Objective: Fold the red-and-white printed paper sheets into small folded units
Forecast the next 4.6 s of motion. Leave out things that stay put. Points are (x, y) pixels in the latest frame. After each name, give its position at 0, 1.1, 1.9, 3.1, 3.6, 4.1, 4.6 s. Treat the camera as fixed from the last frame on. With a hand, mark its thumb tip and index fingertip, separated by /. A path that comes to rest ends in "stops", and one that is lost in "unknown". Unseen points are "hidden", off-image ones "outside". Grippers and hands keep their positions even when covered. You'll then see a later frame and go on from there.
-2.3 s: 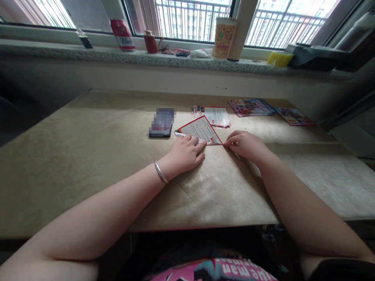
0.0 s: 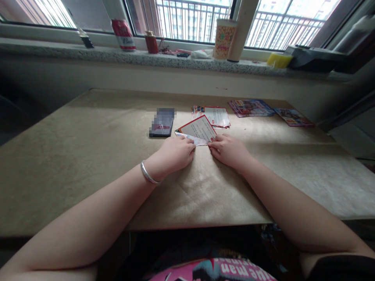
red-and-white printed paper sheet: (200, 132) (202, 132) (202, 138) (202, 136) (202, 136) (203, 136) (204, 139)
left hand: (194, 151)/(193, 150) (194, 145)/(193, 145) (201, 148)/(199, 149) (188, 136)/(187, 138) (188, 138)/(188, 140) (193, 140)/(192, 143) (199, 148)/(196, 149)
right hand: (212, 148)/(209, 149) (214, 146)/(214, 149) (208, 149)/(207, 151) (220, 143)/(219, 144) (223, 143)/(221, 144) (213, 145)/(213, 145) (211, 148)/(212, 150)

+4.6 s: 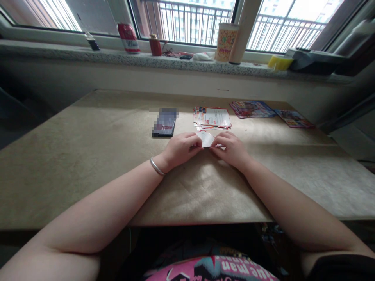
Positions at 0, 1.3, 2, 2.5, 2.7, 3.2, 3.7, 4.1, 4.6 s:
left hand: (201, 147)/(199, 149) (198, 149)/(203, 149) (204, 160)/(210, 150) (207, 160)/(213, 150) (207, 159)/(213, 151) (207, 160)/(213, 150) (207, 160)/(213, 151) (206, 161)/(214, 151) (203, 157)/(202, 161)
right hand: (212, 147)/(214, 150) (218, 148)/(214, 141) (217, 147)/(213, 141) (213, 149)/(211, 140) (215, 150)/(212, 139) (219, 150)/(213, 134) (217, 150)/(217, 128) (222, 144)/(223, 122) (224, 143)/(218, 129)

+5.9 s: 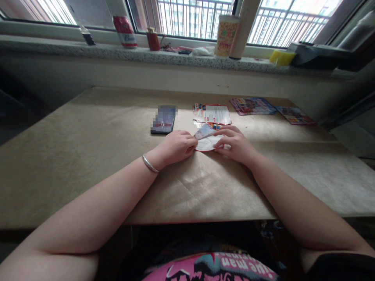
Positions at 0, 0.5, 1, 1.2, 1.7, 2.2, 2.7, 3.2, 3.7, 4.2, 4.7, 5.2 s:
left hand: (193, 147)/(196, 148) (195, 150)/(203, 147) (195, 149)/(206, 144) (196, 151)/(206, 145) (202, 158)/(210, 146) (202, 159)/(208, 147) (201, 155)/(204, 147) (201, 157)/(206, 144) (202, 155)/(206, 144) (202, 155)/(205, 144) (201, 153)/(204, 145) (196, 148)/(195, 149)
right hand: (215, 148)/(216, 149) (218, 144)/(217, 146) (218, 142)/(220, 143) (218, 142)/(221, 144) (221, 140)/(221, 139) (214, 142)/(216, 144) (215, 141)/(216, 143) (213, 141)/(216, 142) (212, 142)/(215, 144) stops

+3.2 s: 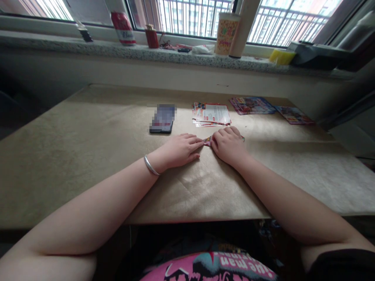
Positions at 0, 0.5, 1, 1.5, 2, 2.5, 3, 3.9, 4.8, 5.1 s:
red-and-white printed paper sheet: (209, 141) (209, 141) (209, 141) (209, 140) (209, 140) (208, 140) (212, 138) (213, 137) (213, 136) (212, 134)
left hand: (200, 156)/(205, 143) (201, 155)/(205, 143) (201, 154)/(204, 143) (200, 153)/(203, 144) (195, 148)/(193, 148) (203, 154)/(205, 145) (200, 155)/(203, 147) (202, 155)/(204, 147) (202, 154)/(208, 146) (203, 154)/(209, 145)
right hand: (212, 140)/(215, 141) (211, 141)/(214, 143) (212, 140)/(215, 143) (212, 141)/(215, 144) (211, 141)/(214, 144) (209, 141)/(210, 143) (215, 139)/(216, 141) (220, 136)/(219, 136) (221, 135)/(220, 135) (211, 145)/(209, 146)

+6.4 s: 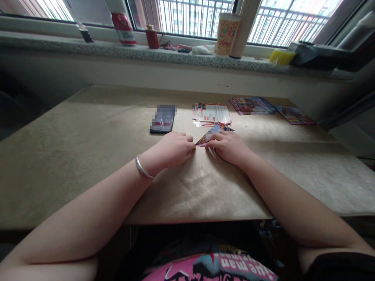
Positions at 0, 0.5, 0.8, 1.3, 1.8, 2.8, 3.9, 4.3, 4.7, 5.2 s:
left hand: (192, 150)/(191, 151) (191, 149)/(193, 150) (190, 149)/(192, 151) (190, 149)/(191, 151) (189, 149)/(191, 151) (189, 149)/(191, 151) (204, 145)/(200, 146) (202, 144)/(199, 145) (200, 145)/(195, 146) (190, 142)/(186, 144)
right hand: (214, 145)/(205, 147) (222, 145)/(214, 148) (229, 145)/(219, 149) (236, 144)/(222, 147) (244, 144)/(229, 148) (243, 143)/(236, 149) (209, 143)/(210, 144) (208, 144)/(207, 146) (213, 145)/(211, 147) (222, 142)/(220, 142)

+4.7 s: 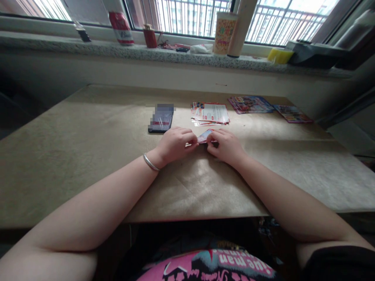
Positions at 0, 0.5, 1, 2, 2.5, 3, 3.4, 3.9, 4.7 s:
red-and-white printed paper sheet: (204, 137) (204, 136) (204, 135) (204, 139) (209, 137) (212, 138) (199, 149) (200, 149) (201, 146)
left hand: (197, 144)/(193, 145) (188, 141)/(184, 143) (187, 142)/(185, 143) (195, 144)/(193, 147) (188, 142)/(186, 144) (186, 147)/(184, 148) (194, 146)/(199, 140) (196, 154)/(201, 134) (195, 154)/(199, 126)
right hand: (210, 144)/(208, 145) (220, 140)/(218, 141) (215, 141)/(215, 139) (212, 144)/(211, 146) (220, 141)/(220, 142) (223, 141)/(222, 144) (210, 148)/(208, 149) (210, 145)/(210, 148) (216, 133)/(208, 136)

